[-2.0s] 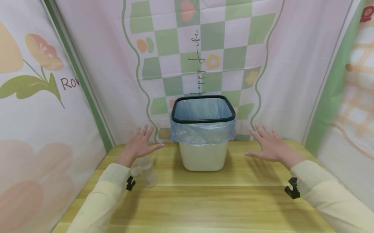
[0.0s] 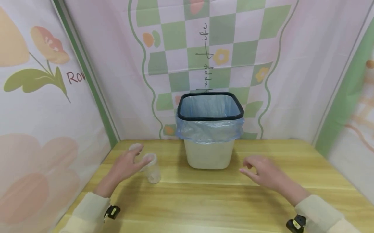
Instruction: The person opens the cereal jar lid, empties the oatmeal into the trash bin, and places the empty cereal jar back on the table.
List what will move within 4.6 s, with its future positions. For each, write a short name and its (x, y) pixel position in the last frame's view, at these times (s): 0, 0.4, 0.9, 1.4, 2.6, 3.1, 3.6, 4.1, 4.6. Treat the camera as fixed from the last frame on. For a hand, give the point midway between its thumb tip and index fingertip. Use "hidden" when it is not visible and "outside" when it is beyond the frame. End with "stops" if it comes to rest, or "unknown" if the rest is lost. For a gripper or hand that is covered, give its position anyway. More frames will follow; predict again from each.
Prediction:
clear plastic cereal jar: (153, 171) (153, 171) (152, 170) (159, 173) (196, 186) (202, 187) (202, 188) (204, 189) (203, 192)
round translucent jar lid: (150, 159) (150, 159) (149, 158) (158, 160) (204, 171) (211, 174) stops
left hand: (154, 152) (157, 160) (161, 166) (169, 168) (207, 183) (214, 185) (215, 187) (217, 187) (217, 189)
right hand: (249, 169) (243, 176) (232, 183) (223, 182) (213, 173) (215, 174) (216, 174) stops

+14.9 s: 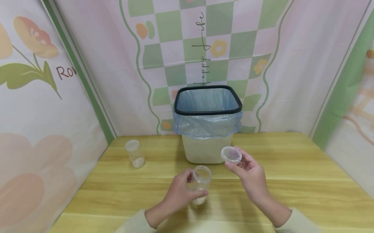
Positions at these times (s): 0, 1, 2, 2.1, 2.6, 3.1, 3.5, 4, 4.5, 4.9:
round translucent jar lid: (231, 155) (246, 157) (249, 163) (250, 164) (253, 168) (250, 170) (248, 173) stops
right hand: (238, 155) (253, 156) (256, 165) (256, 166) (259, 168) (259, 173) (259, 176) (258, 178) (257, 174) (251, 170)

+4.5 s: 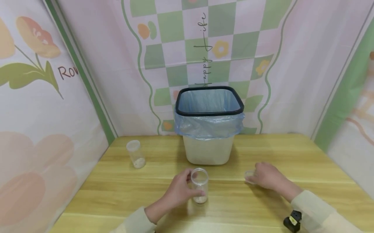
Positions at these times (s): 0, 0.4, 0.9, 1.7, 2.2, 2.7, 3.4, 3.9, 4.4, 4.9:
clear plastic cereal jar: (200, 186) (200, 185) (200, 186) (204, 185) (208, 186) (209, 187) (212, 185) (218, 182) (225, 179) (230, 175)
left hand: (209, 184) (209, 180) (210, 181) (208, 179) (210, 182) (210, 184) (205, 174) (194, 147) (196, 118) (195, 110)
right hand: (259, 175) (252, 172) (241, 178) (228, 181) (219, 187) (217, 190) (220, 189) (226, 187) (233, 184) (238, 181)

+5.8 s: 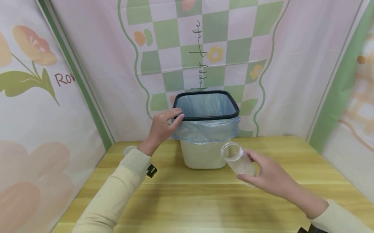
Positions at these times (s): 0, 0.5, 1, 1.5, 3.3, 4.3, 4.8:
clear plastic cereal jar: (238, 161) (252, 126) (247, 94) (232, 82) (215, 101) (214, 95) (211, 93)
right hand: (245, 166) (258, 133) (257, 100) (245, 84) (227, 92) (217, 97) (214, 96)

